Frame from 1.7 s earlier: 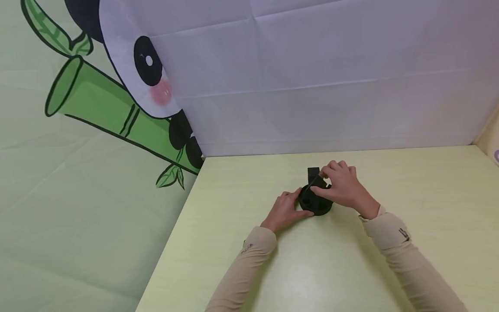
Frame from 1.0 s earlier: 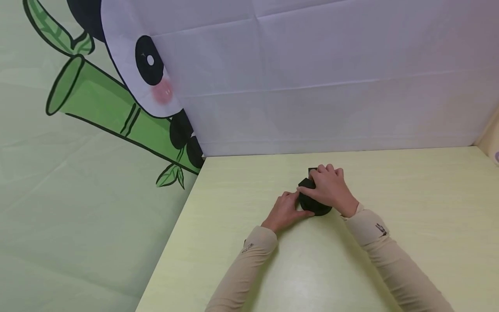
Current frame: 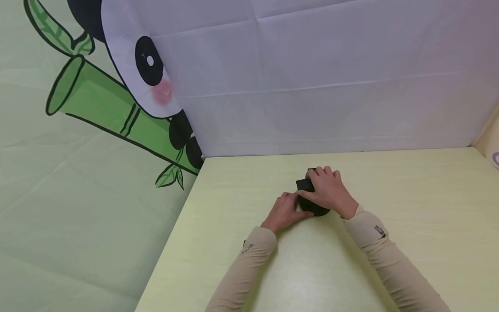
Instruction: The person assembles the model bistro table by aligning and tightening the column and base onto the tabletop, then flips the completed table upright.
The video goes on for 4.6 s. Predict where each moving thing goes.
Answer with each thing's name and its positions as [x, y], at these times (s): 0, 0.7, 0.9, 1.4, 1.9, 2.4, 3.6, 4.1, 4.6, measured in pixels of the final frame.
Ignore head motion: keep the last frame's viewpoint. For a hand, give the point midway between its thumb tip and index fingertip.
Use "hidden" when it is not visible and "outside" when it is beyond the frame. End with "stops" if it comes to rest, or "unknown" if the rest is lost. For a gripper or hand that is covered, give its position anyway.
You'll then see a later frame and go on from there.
right hand: [296, 185] [300, 185] [302, 187] [304, 188] [306, 192] [307, 196] [301, 196] [296, 193] [295, 192]

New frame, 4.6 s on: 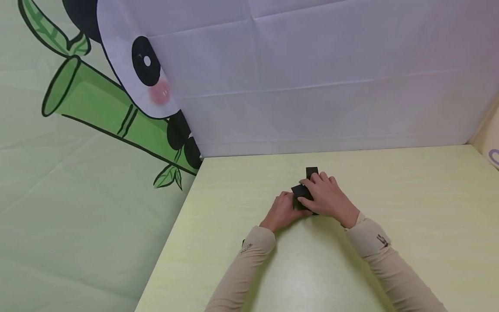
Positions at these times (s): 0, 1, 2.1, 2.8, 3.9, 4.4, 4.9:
black table leg: [300, 193] [301, 188] [304, 186] [309, 187] [310, 192] stops
right hand: [294, 191] [298, 190] [298, 184] [304, 186] [306, 193] [306, 198] [300, 193]

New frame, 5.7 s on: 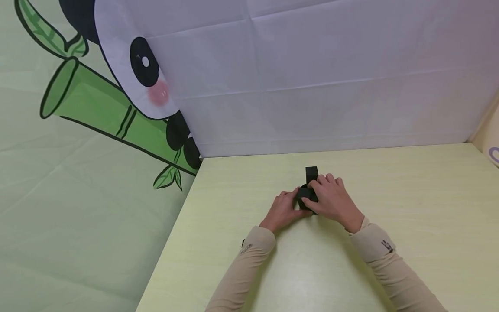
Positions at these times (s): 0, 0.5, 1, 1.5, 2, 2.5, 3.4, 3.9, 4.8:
black table leg: [306, 194] [302, 193] [300, 193] [301, 192] [300, 193] [300, 192] [301, 193] [301, 194] [306, 180]
round black tabletop with attached legs: [310, 200] [310, 199] [310, 199] [310, 199] [310, 200] [311, 199] [316, 200] [316, 200] [322, 199]
right hand: [300, 194] [299, 196] [299, 197] [295, 191] [293, 191] [293, 191] [328, 196] [320, 208] [336, 195]

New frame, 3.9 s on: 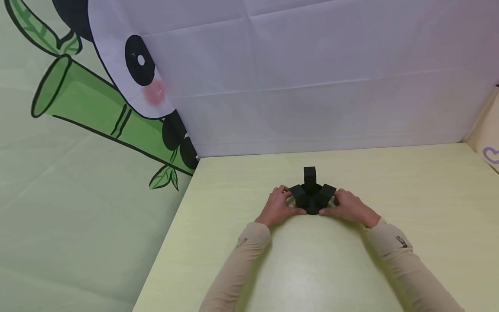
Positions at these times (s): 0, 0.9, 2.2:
black table leg: [298, 194] [303, 181] hidden
round black tabletop with attached legs: [313, 200] [319, 199] [324, 191]
left hand: [294, 204] [294, 199] [304, 190]
right hand: [317, 209] [333, 195] [330, 189]

